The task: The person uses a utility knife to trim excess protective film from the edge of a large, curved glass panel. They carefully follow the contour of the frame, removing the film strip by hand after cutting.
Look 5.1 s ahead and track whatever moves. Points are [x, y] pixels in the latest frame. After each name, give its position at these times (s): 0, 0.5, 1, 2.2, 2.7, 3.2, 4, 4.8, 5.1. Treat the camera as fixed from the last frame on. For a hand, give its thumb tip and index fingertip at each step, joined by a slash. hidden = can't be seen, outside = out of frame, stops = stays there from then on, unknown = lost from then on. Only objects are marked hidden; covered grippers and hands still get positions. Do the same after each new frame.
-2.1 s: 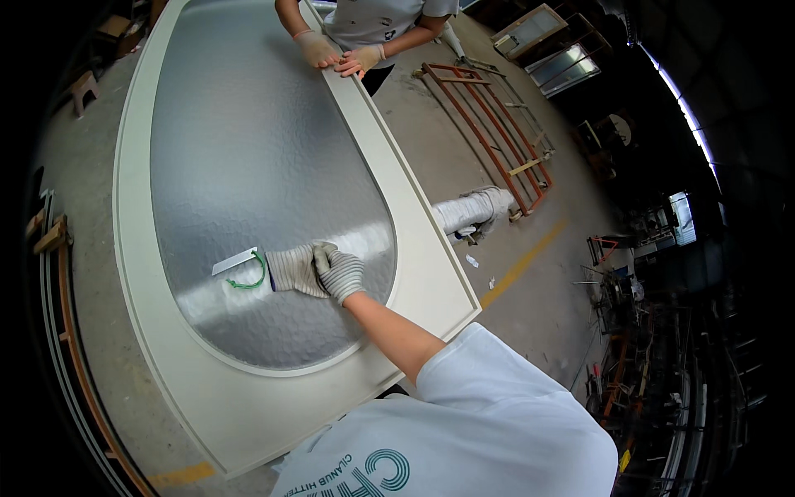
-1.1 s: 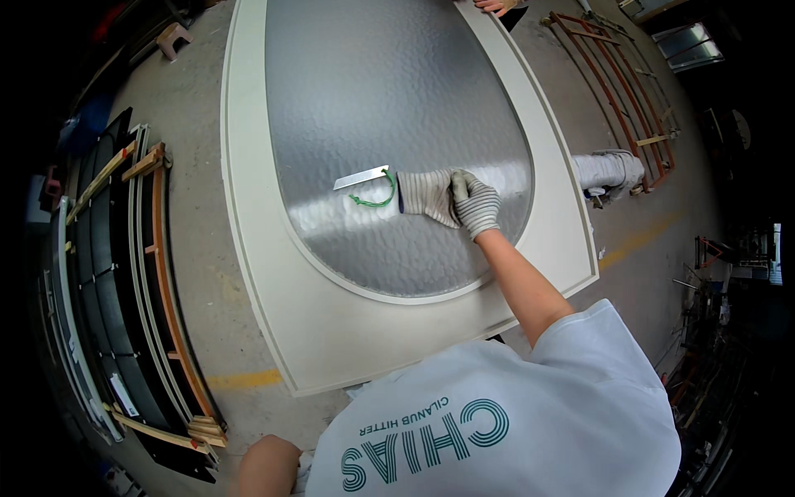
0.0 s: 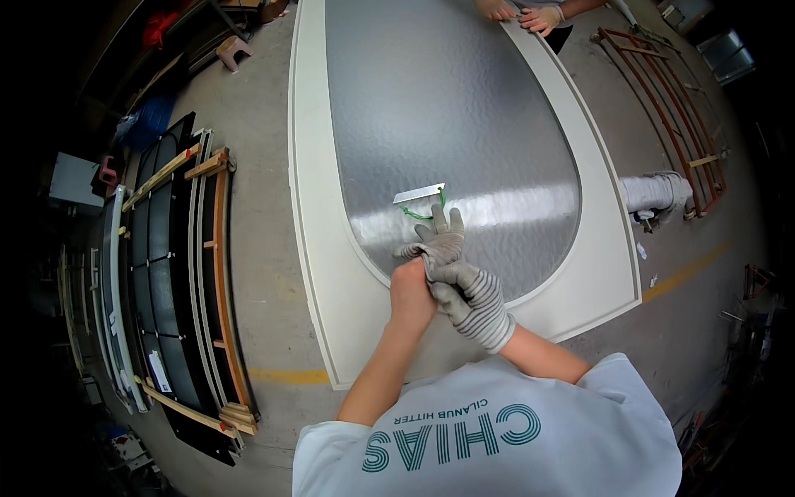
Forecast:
left hand: [429, 264]/[436, 252] [350, 249]/[363, 224] [360, 229]/[375, 218] [307, 206]/[359, 216] [310, 220]/[372, 218] [320, 221]/[385, 194] [305, 222]/[320, 202] [222, 270]/[222, 207] [226, 288]/[219, 240]
right hand: [438, 283]/[436, 274] [377, 318]/[375, 311] [375, 332]/[374, 327] [365, 339]/[360, 322] [384, 238]/[389, 224] [412, 200]/[414, 199] [370, 311]/[362, 294] [329, 300]/[328, 281] [336, 337]/[335, 327]

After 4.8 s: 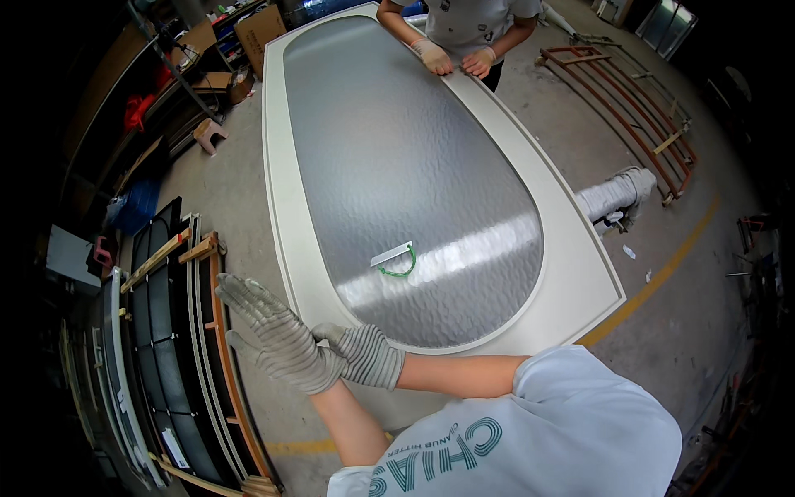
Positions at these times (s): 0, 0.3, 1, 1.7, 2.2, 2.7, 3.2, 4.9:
metal utility knife with green cord: [393, 253] [393, 253] [383, 260] [382, 270] [360, 286] [359, 288] stops
left hand: [228, 337]/[222, 284] [233, 352]/[223, 311] [390, 346]/[379, 328] [326, 293]/[305, 275] [372, 339]/[355, 315] stops
right hand: [322, 357]/[320, 340] [336, 390]/[334, 382] [390, 262]/[394, 255] [387, 281]/[388, 277] [372, 301]/[356, 297] [369, 298]/[356, 297] [369, 298]/[357, 295] [364, 303]/[358, 296]

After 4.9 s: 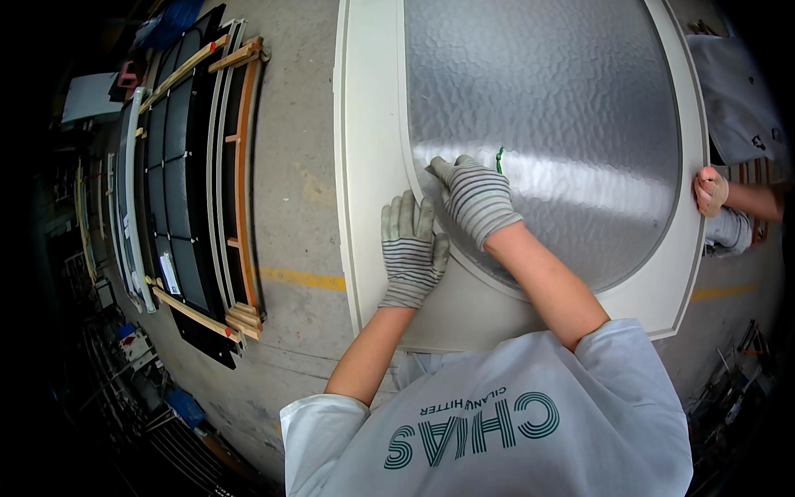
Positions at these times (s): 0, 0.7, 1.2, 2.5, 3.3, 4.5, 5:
metal utility knife with green cord: [448, 173] [439, 150] [445, 180] [450, 189] [453, 193] [453, 192] [453, 182]
left hand: [443, 235]/[426, 198] [439, 233]/[428, 197] [439, 234]/[430, 201] [434, 240]/[432, 222] stops
right hand: [446, 185]/[440, 170] [441, 159]/[424, 145] [446, 178]/[427, 178] [455, 200]/[432, 194] [451, 204]/[437, 194] [445, 204]/[436, 195] [446, 195]/[436, 186]

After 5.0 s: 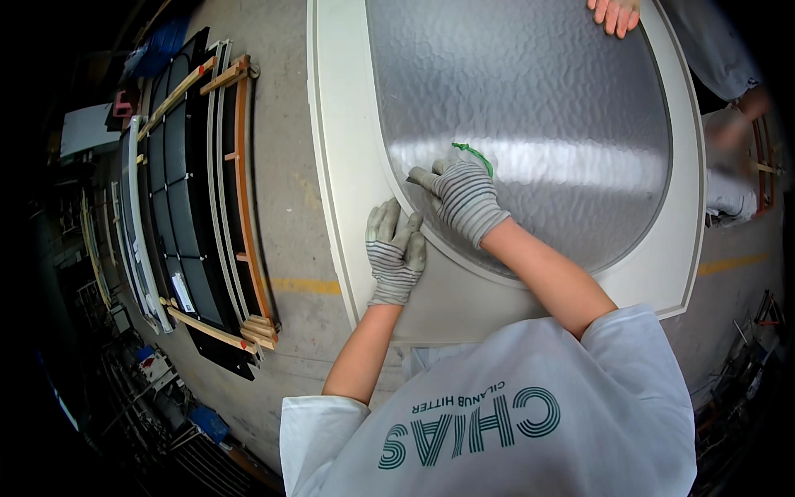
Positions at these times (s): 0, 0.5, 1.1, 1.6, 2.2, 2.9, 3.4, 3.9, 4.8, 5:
metal utility knife with green cord: [434, 176] [432, 181] [426, 173] [433, 189] [476, 173] [460, 199] [433, 194] [439, 204] [445, 204] [445, 208]
left hand: [419, 233]/[418, 213] [420, 233]/[417, 213] [418, 234]/[417, 213] [417, 233]/[415, 214] [340, 150]/[349, 124] [371, 161]/[361, 126] [447, 263]/[430, 227] [456, 263]/[426, 227] [447, 258]/[430, 227] [447, 259]/[429, 227]
right hand: [428, 190]/[418, 182] [424, 193]/[416, 184] [429, 187]/[410, 179] [439, 200]/[416, 192] [476, 184]/[465, 171] [460, 206]/[449, 193] [432, 201]/[419, 190] [432, 212]/[426, 207] [437, 218]/[434, 209] [440, 221]/[435, 211]

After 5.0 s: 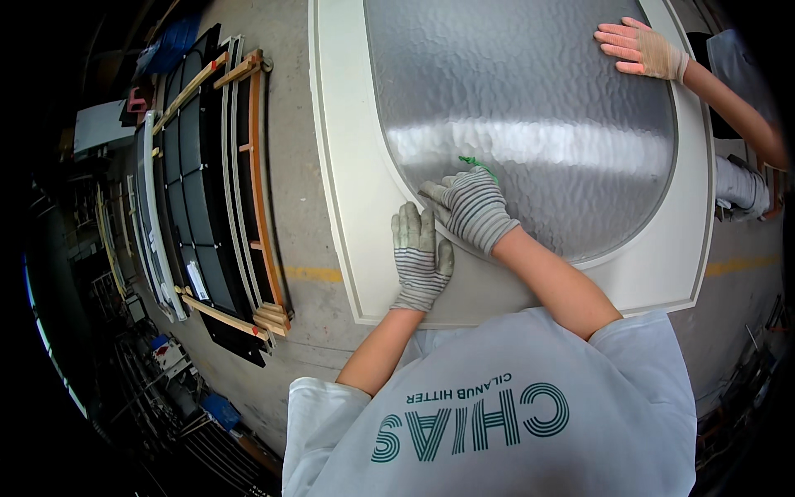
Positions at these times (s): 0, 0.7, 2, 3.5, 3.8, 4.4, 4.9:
metal utility knife with green cord: [442, 190] [439, 190] [446, 201] [445, 187] [470, 207] [499, 182] [479, 187]
left hand: [445, 241]/[426, 208] [444, 240]/[426, 209] [436, 241]/[411, 213] [434, 238]/[413, 209] [434, 240]/[433, 210] [406, 191]/[377, 163] [487, 256]/[452, 219]
right hand: [436, 202]/[433, 193] [436, 199]/[429, 194] [450, 210]/[436, 203] [448, 201]/[432, 193] [470, 214]/[455, 206] [493, 185]/[491, 169] [476, 191]/[476, 177]

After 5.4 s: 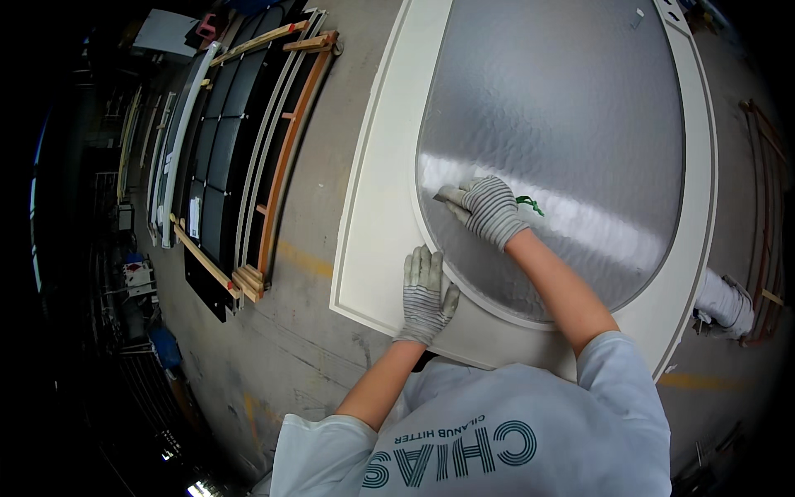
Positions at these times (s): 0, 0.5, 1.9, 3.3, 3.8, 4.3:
metal utility knife with green cord: [456, 198] [445, 204] [440, 233] [440, 233] [438, 220] [455, 233]
right hand: [453, 207]/[445, 198] [442, 211]/[433, 204] [432, 246]/[430, 220] [432, 242]/[430, 225] [432, 235]/[431, 216] [461, 240]/[448, 233]

